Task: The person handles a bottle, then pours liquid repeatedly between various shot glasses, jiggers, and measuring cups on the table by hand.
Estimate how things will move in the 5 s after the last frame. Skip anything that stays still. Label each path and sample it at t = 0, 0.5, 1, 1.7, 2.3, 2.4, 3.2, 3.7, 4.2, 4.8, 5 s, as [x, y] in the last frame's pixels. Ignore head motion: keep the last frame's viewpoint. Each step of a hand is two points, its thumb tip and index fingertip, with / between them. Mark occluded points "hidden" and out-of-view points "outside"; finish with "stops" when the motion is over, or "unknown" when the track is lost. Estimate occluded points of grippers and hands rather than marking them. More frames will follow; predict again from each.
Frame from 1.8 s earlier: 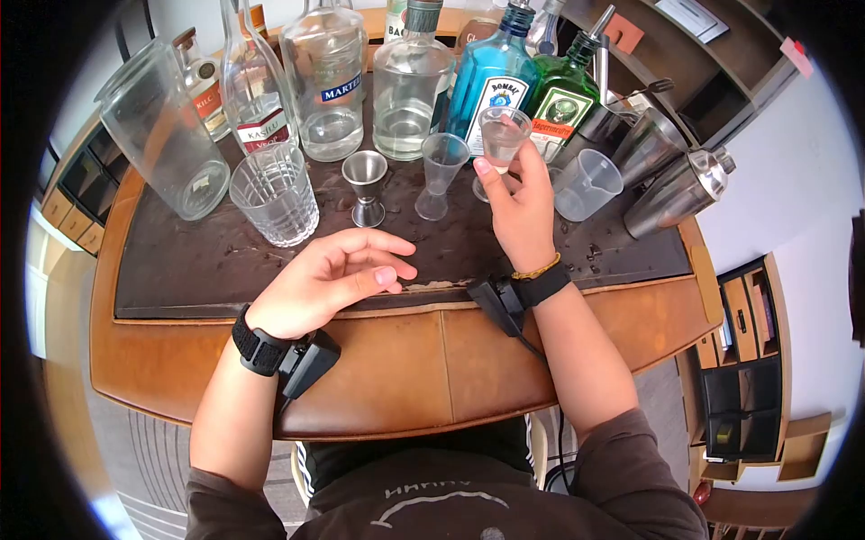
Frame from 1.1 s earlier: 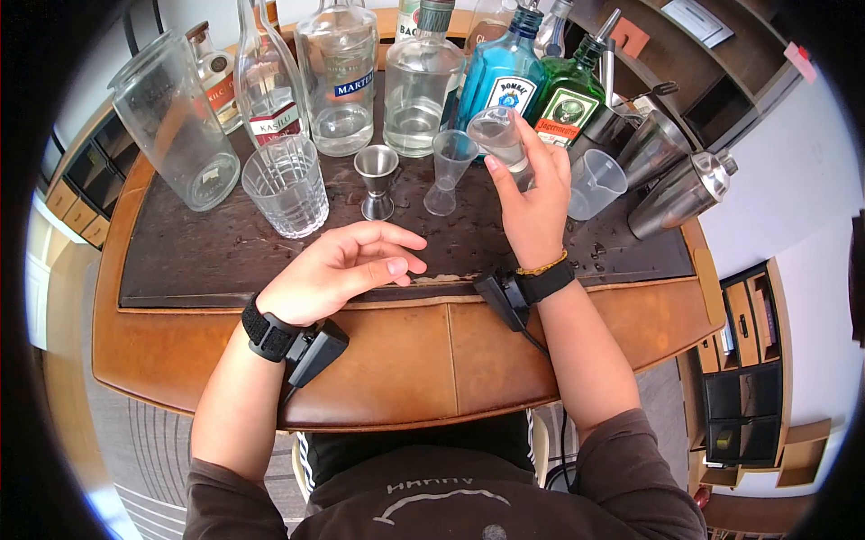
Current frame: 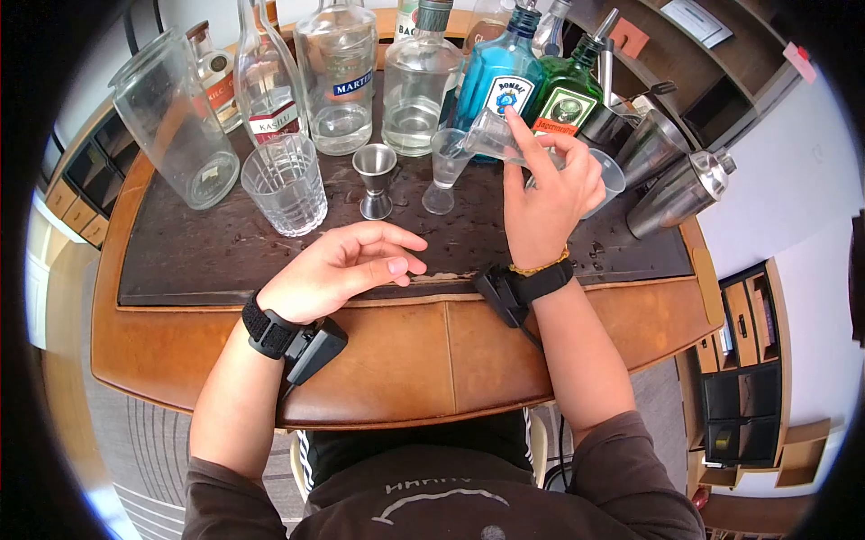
small clear plastic jigger: [511, 143] [511, 139] [513, 135] [502, 173] [498, 164] stops
large clear plastic jigger: [445, 171] [445, 171] [445, 171] [445, 171] [445, 171] [445, 171] [444, 169] [429, 164] [417, 157] stops
right hand: [516, 159]/[509, 115] [521, 151]/[497, 105] [520, 145]/[501, 102] [483, 184]/[516, 155] [479, 208]/[511, 206] [459, 215]/[485, 209] [426, 176]/[453, 174] [411, 178]/[438, 169] [404, 171]/[431, 145] [408, 169]/[429, 138] [411, 169]/[431, 137]

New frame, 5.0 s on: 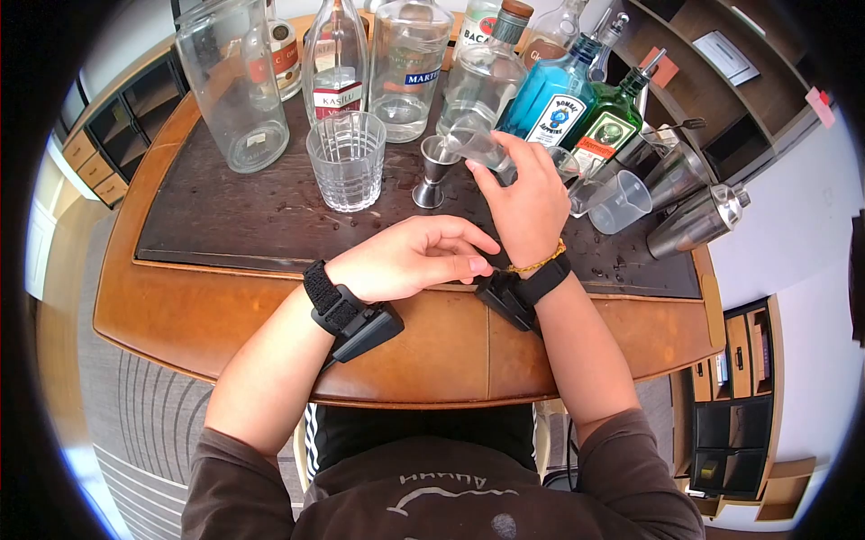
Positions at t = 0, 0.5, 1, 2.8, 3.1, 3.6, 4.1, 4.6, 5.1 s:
large clear plastic jigger: [485, 150] [494, 148] [495, 147] [497, 143] [496, 139] [503, 146] [499, 176] stops
right hand: [476, 164]/[498, 138] [486, 164]/[507, 133] [485, 167]/[505, 131] [496, 163]/[501, 126] [498, 159]/[498, 120] [488, 157]/[518, 141] [480, 186]/[504, 173] [508, 232]/[521, 232] [516, 234]/[525, 231]

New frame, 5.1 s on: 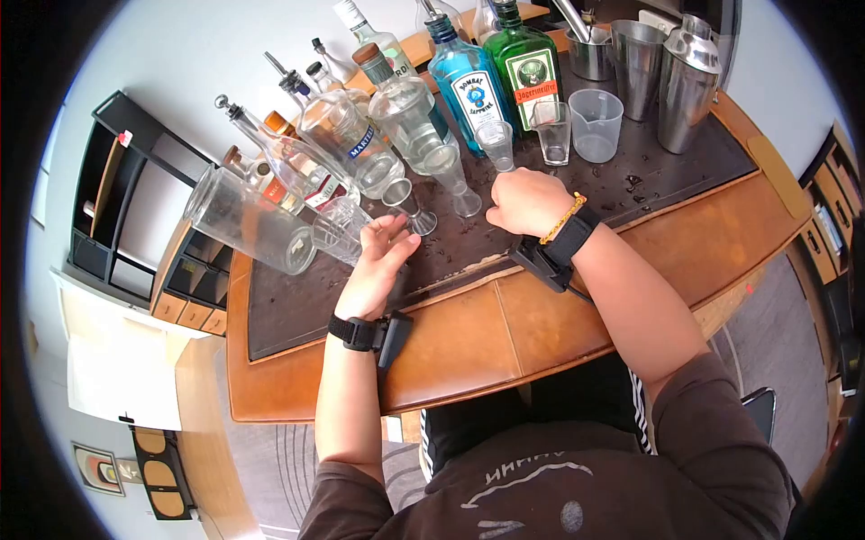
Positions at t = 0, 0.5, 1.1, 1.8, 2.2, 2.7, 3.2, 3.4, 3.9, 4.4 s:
steel jigger: [409, 207] [409, 206] [411, 206] [405, 191] [406, 180] [408, 176] [400, 174] [399, 169] [406, 161] [393, 189]
left hand: [410, 235]/[398, 220] [422, 207]/[409, 191] [420, 210]/[413, 190] [421, 194]/[410, 177] [425, 182]/[409, 172] [424, 182]/[403, 167] [417, 181]/[393, 159] [412, 179]/[394, 154] [400, 168]/[404, 146] [406, 190]/[383, 177]
right hand: [496, 218]/[508, 208] [493, 215]/[507, 211] [492, 216]/[510, 216] [493, 216]/[510, 214] [495, 215]/[515, 215] [494, 213]/[513, 215] [494, 214]/[509, 214] [493, 214]/[508, 213] [490, 214]/[503, 211] [473, 229]/[471, 217]

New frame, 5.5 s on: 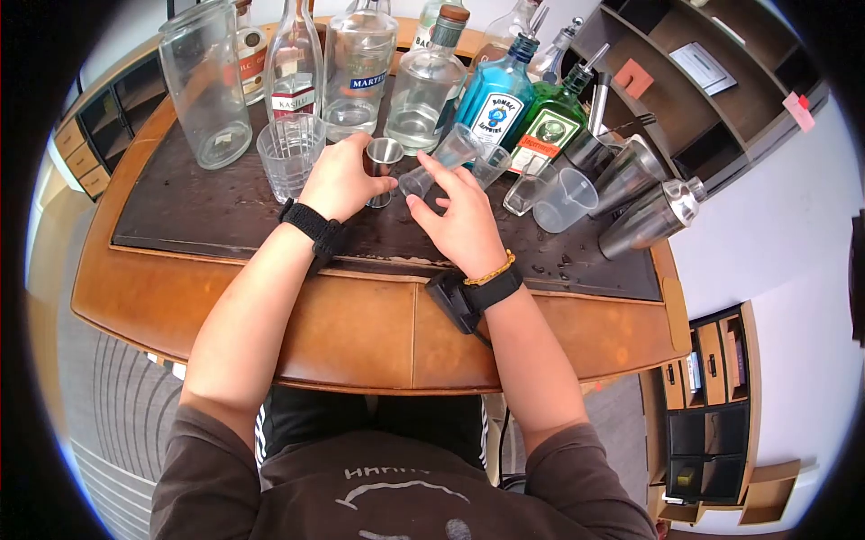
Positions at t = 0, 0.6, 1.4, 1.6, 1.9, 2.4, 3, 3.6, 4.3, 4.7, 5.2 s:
large clear plastic jigger: [439, 162] [445, 154] [449, 151] [451, 149] [454, 148] [454, 147] [454, 144] [457, 143] [461, 138] [443, 144] [427, 170]
steel jigger: [381, 170] [381, 170] [381, 170] [380, 169] [381, 170] [379, 170] [373, 167] [360, 165] [350, 167] [356, 168] [362, 170]
left hand: [392, 184]/[368, 165] [391, 182]/[370, 157] [387, 181]/[370, 144] [388, 182]/[371, 146] [386, 180]/[370, 146] [390, 183]/[371, 145] [382, 180]/[366, 143] [367, 177]/[353, 140] [355, 176]/[342, 142] [361, 184]/[354, 145] [360, 189]/[354, 144]
right hand: [410, 203]/[422, 155] [415, 194]/[435, 135] [419, 190]/[444, 129] [419, 188]/[449, 124] [419, 188]/[454, 121] [416, 188]/[458, 118] [413, 186]/[462, 116] [416, 184]/[470, 112] [412, 184]/[480, 112] [405, 198]/[440, 121] [399, 235]/[406, 165]

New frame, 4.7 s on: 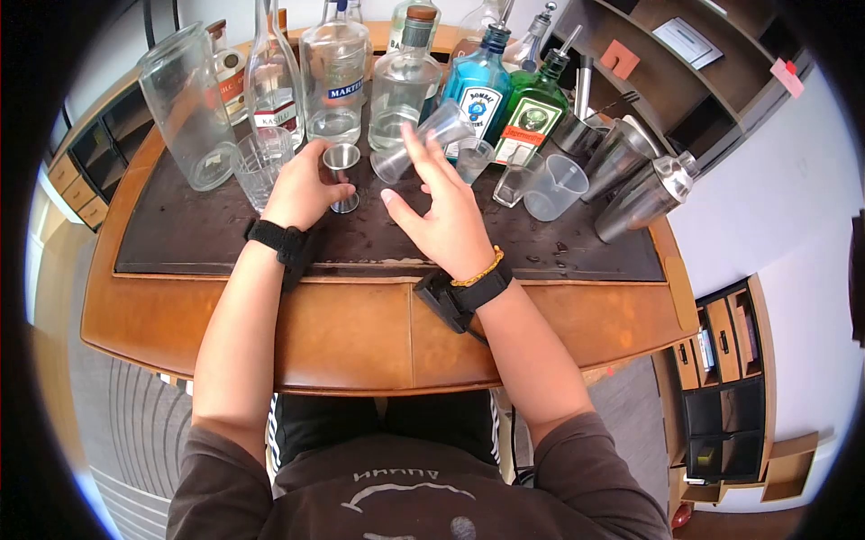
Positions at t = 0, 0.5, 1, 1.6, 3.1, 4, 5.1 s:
small clear plastic jigger: [469, 165] [469, 165] [465, 169] [468, 168] [497, 142] [454, 164] [461, 177]
large clear plastic jigger: [422, 143] [411, 171] stops
right hand: [388, 201]/[414, 121] [389, 238]/[389, 168] [426, 217]/[449, 207] [425, 205]/[454, 162] [450, 158]/[504, 112] [439, 215]/[438, 165] [504, 198]/[525, 203]

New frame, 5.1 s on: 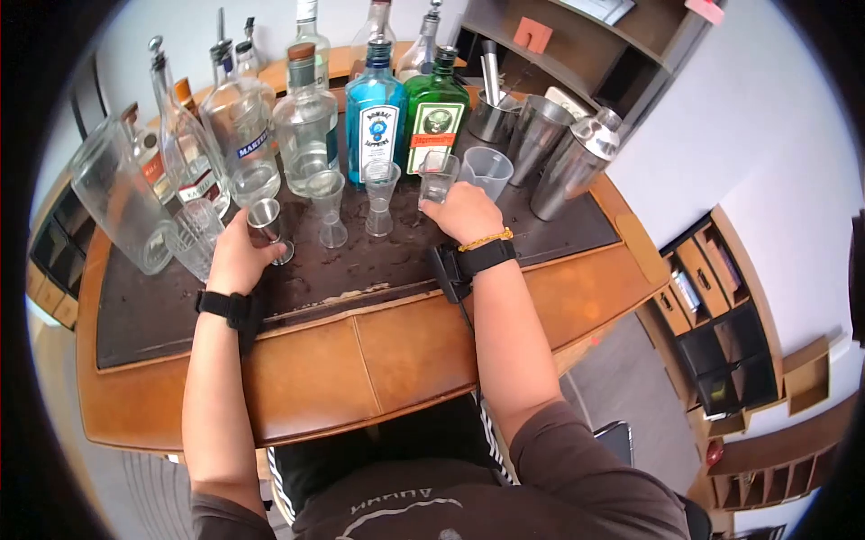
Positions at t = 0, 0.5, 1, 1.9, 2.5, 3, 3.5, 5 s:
spouted measuring shot glass: [437, 182] [433, 184] [429, 188] [525, 128] [536, 139] [534, 147] [533, 149] [432, 187]
right hand: [425, 208]/[450, 206] [417, 200]/[458, 185] [412, 212]/[450, 190] [496, 135]/[541, 123] [525, 158]/[552, 123] [534, 167]/[538, 130] [535, 171]/[529, 134] [418, 196]/[458, 173]

